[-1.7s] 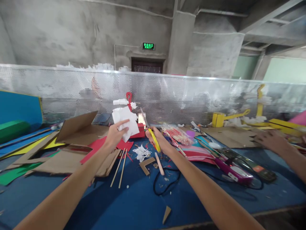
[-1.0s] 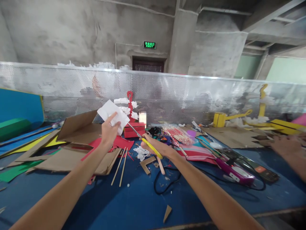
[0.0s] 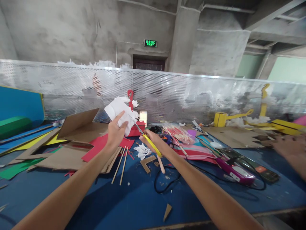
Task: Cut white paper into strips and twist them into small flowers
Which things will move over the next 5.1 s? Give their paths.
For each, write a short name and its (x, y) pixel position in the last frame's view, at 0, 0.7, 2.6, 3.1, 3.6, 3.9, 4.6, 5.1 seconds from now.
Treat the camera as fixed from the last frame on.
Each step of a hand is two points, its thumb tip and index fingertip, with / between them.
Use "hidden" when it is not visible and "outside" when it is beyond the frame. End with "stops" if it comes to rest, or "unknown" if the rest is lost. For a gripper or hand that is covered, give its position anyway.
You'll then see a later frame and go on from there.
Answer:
white paper sheet: (121, 115) (123, 116) (130, 120) (133, 123) (133, 124) (135, 125) (123, 127) (109, 142)
yellow and red handled scissors: (145, 135) (146, 134) (150, 134) (150, 132) (150, 131) (151, 131) (153, 129) (167, 149)
left hand: (128, 122)/(125, 112) (129, 122)/(129, 117) (136, 126)/(135, 118) (138, 128)/(138, 122) (138, 128)/(139, 123) (137, 128)/(139, 125) (122, 130)/(125, 127) (108, 136)/(112, 130)
right hand: (141, 139)/(142, 137) (141, 137)/(144, 137) (142, 134)/(144, 135) (144, 133)/(147, 136) (145, 131)/(147, 138) (147, 131)/(148, 137) (148, 130)/(149, 136) (164, 151)/(167, 149)

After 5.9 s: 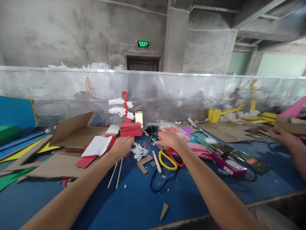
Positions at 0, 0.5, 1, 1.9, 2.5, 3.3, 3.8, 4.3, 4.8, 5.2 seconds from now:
white paper strip: (134, 144) (134, 132) (137, 136) (140, 134) (142, 139) (139, 139) stops
left hand: (130, 143)/(132, 143) (137, 135)/(131, 140) (138, 137)/(136, 140) (139, 136)/(135, 138) (140, 138)/(140, 141) stops
right hand: (157, 143)/(161, 142) (139, 141)/(138, 138) (140, 139)/(140, 140) (139, 138)/(141, 136) (140, 137)/(142, 136) (140, 138)/(140, 136) (140, 139)/(141, 136) (140, 138)/(141, 139) stops

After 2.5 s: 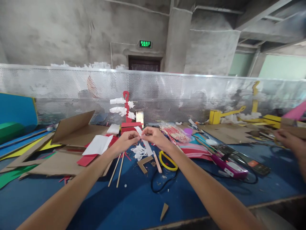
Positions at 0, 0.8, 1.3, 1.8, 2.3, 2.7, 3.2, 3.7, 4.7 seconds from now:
white paper strip: (143, 139) (141, 139) (141, 138) (140, 138) (140, 138) (140, 137) (140, 137) (140, 135) (125, 132)
left hand: (141, 138)/(140, 141) (140, 139)/(139, 141) (140, 139)/(139, 141) (140, 139)/(139, 141) (139, 138)/(139, 141) (139, 139)/(139, 140) (139, 137)/(139, 139) (141, 136)/(139, 140) (121, 131)/(121, 132)
right hand: (141, 137)/(143, 136) (141, 138)/(141, 136) (141, 139)/(142, 136) (141, 138)/(142, 139) (141, 138)/(141, 139) (141, 137)/(142, 139) (141, 135)/(142, 137) (141, 135)/(142, 137) (151, 130)/(151, 133)

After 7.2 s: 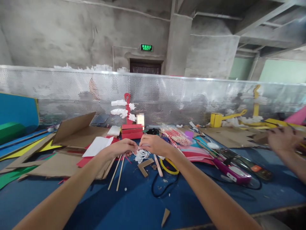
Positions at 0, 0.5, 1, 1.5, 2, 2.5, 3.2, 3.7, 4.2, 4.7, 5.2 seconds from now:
white paper strip: (139, 148) (139, 148) (140, 147) (142, 147) (143, 141) (142, 142) (140, 143) stops
left hand: (139, 151)/(138, 152) (140, 152)/(138, 154) (140, 153)/(140, 155) (141, 152)/(140, 152) (142, 147)/(141, 144) (141, 145)/(145, 141) (140, 142)/(141, 141) (140, 140)/(139, 140) (139, 139)/(139, 139) (139, 139)/(139, 139) (137, 140)/(140, 138)
right hand: (143, 148)/(139, 148) (140, 149)/(139, 150) (142, 149)/(140, 149) (143, 142)/(142, 143) (144, 138)/(143, 140) (143, 140)/(142, 140) (142, 146)/(141, 143) (140, 140)/(140, 140) (140, 145)/(142, 148) (139, 144)/(141, 146) (140, 142)/(141, 145)

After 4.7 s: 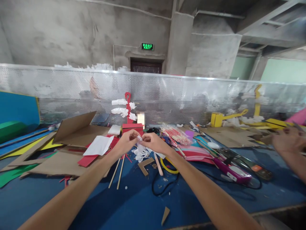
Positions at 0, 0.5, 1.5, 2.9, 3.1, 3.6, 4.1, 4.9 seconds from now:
left hand: (140, 139)/(140, 138) (138, 140)/(140, 138) (139, 142)/(139, 144) (139, 142)/(138, 145) (140, 143)/(139, 145) (141, 141)/(140, 143) stops
right hand: (140, 143)/(141, 145) (141, 142)/(141, 145) (141, 145)/(141, 145) (141, 148)/(140, 140) (141, 146)/(140, 144) (142, 140)/(140, 142) (143, 138)/(142, 141) (143, 137)/(143, 140)

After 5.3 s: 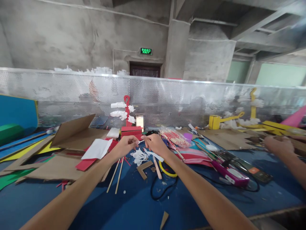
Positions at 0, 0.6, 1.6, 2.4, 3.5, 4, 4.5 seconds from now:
white paper strip: (141, 141) (140, 142) (140, 143) (139, 143) (137, 151) (136, 151) (137, 148)
white paper strip: (155, 155) (155, 155) (155, 155) (155, 155) (155, 155) (156, 155) (154, 146)
left hand: (139, 142)/(138, 145) (140, 143)/(138, 146) (140, 144)/(138, 147) (138, 144)/(137, 146) (137, 152)/(136, 153) (136, 153)/(136, 152) (137, 148)/(137, 149)
right hand: (142, 138)/(146, 148) (141, 142)/(140, 143) (140, 144)/(140, 144) (142, 142)/(141, 143) (147, 138)/(147, 145) (151, 153)/(153, 150) (151, 142)/(151, 144)

